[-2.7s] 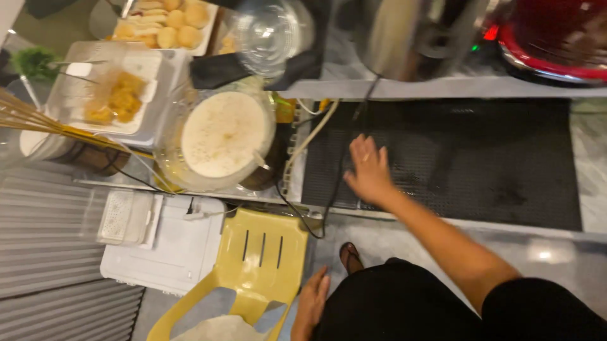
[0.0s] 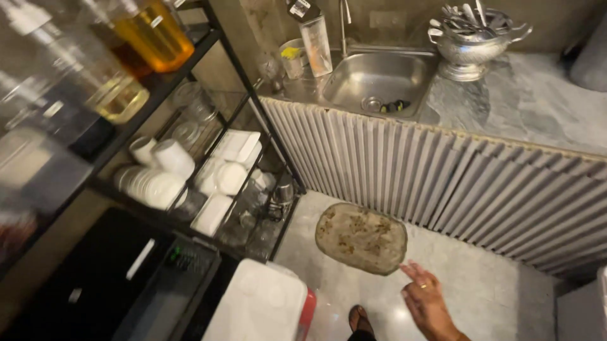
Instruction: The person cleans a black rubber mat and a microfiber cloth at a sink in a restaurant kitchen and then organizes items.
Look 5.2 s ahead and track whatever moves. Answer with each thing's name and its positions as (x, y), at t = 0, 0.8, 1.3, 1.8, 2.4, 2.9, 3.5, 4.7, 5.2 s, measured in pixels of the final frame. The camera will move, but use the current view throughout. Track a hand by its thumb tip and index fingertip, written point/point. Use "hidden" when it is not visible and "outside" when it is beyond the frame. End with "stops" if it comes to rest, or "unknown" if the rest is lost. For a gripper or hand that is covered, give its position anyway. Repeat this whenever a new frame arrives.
grey and yellow microfiber cloth: (395, 106) (395, 106) (364, 104) (366, 61) (417, 113) (408, 103) (396, 83) (345, 15) (347, 20)
small metal faucet handle: hidden hidden hidden (313, 2) (329, 20) outside outside stops
left hand: (300, 334)/(297, 335) (346, 104)/(349, 100) (366, 108)/(368, 105) (359, 54)/(364, 45) (339, 50)/(342, 48) (334, 56)/(331, 48) (334, 40)/(317, 38) (345, 43)/(355, 44) (350, 53)/(349, 59)
right hand: (404, 292)/(406, 292) (377, 112)/(379, 110) (371, 86)/(371, 82) (372, 82)/(377, 71) (428, 113)/(435, 103) (424, 106)/(425, 96) (409, 94)/(412, 84) (357, 38)/(358, 29) (364, 55)/(361, 44)

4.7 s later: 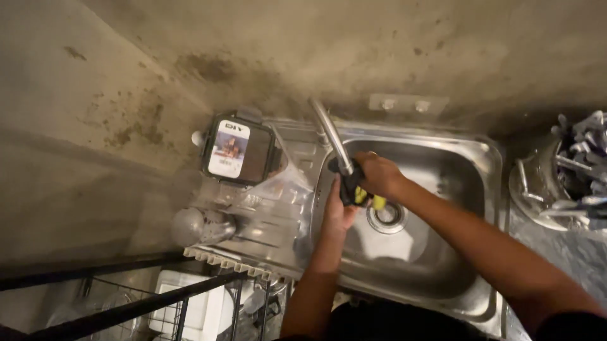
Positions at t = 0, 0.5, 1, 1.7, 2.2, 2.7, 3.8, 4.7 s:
grey and yellow microfiber cloth: (356, 187) (360, 198) (414, 204) (339, 164) (393, 228) (424, 230) (424, 230) (418, 190)
tall clear container with dark labelled lid: (254, 163) (254, 163) (254, 163) (254, 163) (254, 163) (254, 163) (213, 140) (230, 162)
left hand: (338, 177)/(354, 173) (345, 184)/(343, 193) (413, 252)/(421, 221) (340, 197)/(340, 176) (396, 259)/(397, 232) (353, 218)/(343, 204) (314, 178)/(297, 166) (367, 160)/(372, 158)
right hand: (362, 179)/(362, 160) (379, 216)/(370, 189) (465, 242)/(465, 229) (464, 242)/(463, 231) (459, 237)/(460, 228) (463, 248)/(463, 242) (320, 178)/(332, 175) (409, 207)/(426, 193)

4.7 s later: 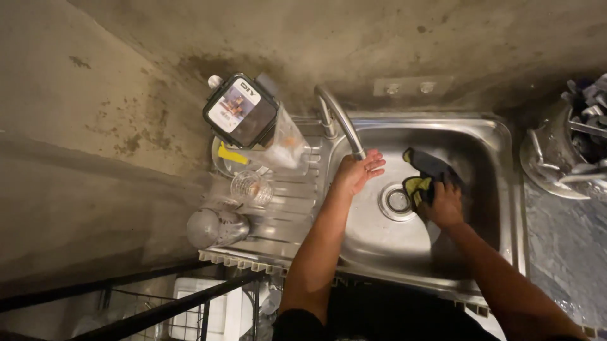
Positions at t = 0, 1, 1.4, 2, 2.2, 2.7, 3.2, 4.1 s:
grey and yellow microfiber cloth: (429, 180) (401, 243) (397, 204) (356, 199) (365, 201) (368, 190) (372, 194) (366, 199)
left hand: (372, 154)/(376, 153) (345, 198)/(345, 193) (339, 196)/(341, 191) (344, 188)/(339, 188) (341, 178)/(342, 167) (346, 186)/(351, 180) (360, 187)/(361, 173) (361, 175)/(359, 180)
right hand: (419, 198)/(436, 182) (417, 246)/(411, 239) (386, 188)/(393, 181) (354, 181)/(351, 179) (354, 191)/(348, 178) (364, 160)/(358, 158) (365, 171)/(362, 170) (361, 189)/(358, 190)

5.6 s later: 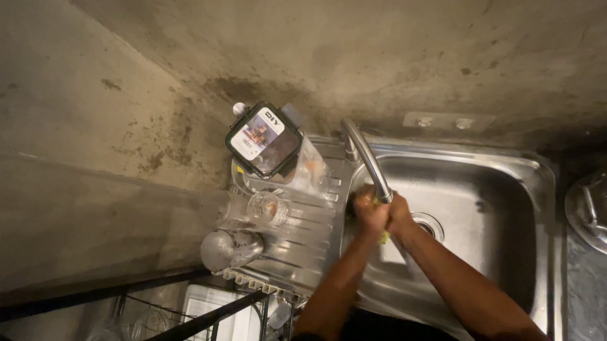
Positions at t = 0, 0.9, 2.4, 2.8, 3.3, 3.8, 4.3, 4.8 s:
grey and yellow microfiber cloth: (381, 216) (393, 228) (382, 221) (379, 226) (389, 212) (391, 210) (390, 207) (381, 220)
left hand: (389, 191)/(382, 195) (398, 194)/(390, 192) (375, 191)/(369, 200) (391, 201)/(382, 194) (367, 180)/(372, 177) (406, 203)/(393, 201) (371, 202)/(374, 198) (376, 211)/(372, 203)
right hand: (382, 193)/(374, 195) (393, 192)/(387, 195) (383, 197)/(375, 200) (384, 203)/(374, 202) (399, 201)/(395, 182) (386, 186)/(378, 182) (394, 180)/(391, 183) (405, 209)/(409, 193)

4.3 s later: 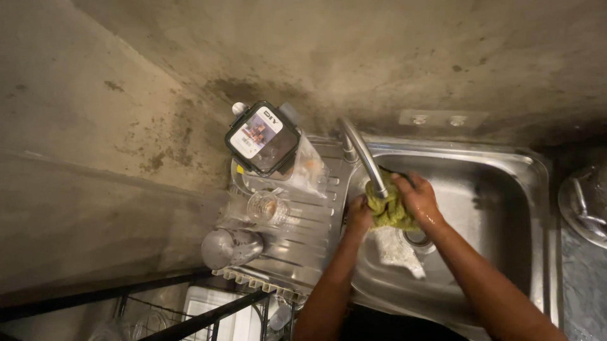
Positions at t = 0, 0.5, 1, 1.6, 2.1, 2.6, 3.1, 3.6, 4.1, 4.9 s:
grey and yellow microfiber cloth: (391, 205) (382, 216) (405, 207) (408, 216) (402, 209) (404, 220) (396, 217) (385, 214) (389, 213) (379, 204)
left hand: (372, 199)/(375, 196) (377, 207)/(374, 200) (398, 188)/(397, 183) (423, 203)/(413, 207) (408, 197)/(399, 182) (404, 192)/(403, 190) (386, 182)/(380, 192) (399, 194)/(384, 192) (408, 197)/(392, 193) (384, 176)/(358, 160)
right hand: (396, 176)/(393, 180) (406, 206)/(410, 190) (407, 187)/(402, 179) (405, 200)/(401, 196) (430, 187)/(406, 198) (401, 199)/(393, 200) (401, 199)/(393, 200) (381, 136)/(383, 131) (385, 126)/(383, 133) (379, 109)/(371, 123)

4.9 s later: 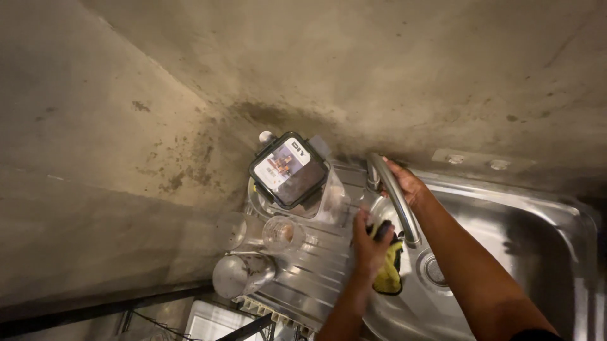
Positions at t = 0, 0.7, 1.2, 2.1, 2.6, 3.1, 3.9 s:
grey and yellow microfiber cloth: (387, 260) (391, 256) (413, 293) (395, 260) (390, 267) (397, 277) (401, 255)
small metal faucet handle: (387, 174) (392, 186) hidden hidden hidden hidden hidden
left hand: (392, 229)/(365, 210) (404, 225)/(371, 186) (447, 308)/(436, 299) (363, 220)/(369, 232) (357, 225)/(372, 241) (362, 237)/(367, 246) (359, 202)/(370, 214)
right hand: (385, 158)/(377, 171) (386, 175)/(380, 185) (414, 270)/(400, 268) (391, 300)/(393, 298) (416, 270)/(391, 281) (440, 258)/(422, 258) (444, 256)/(433, 260)

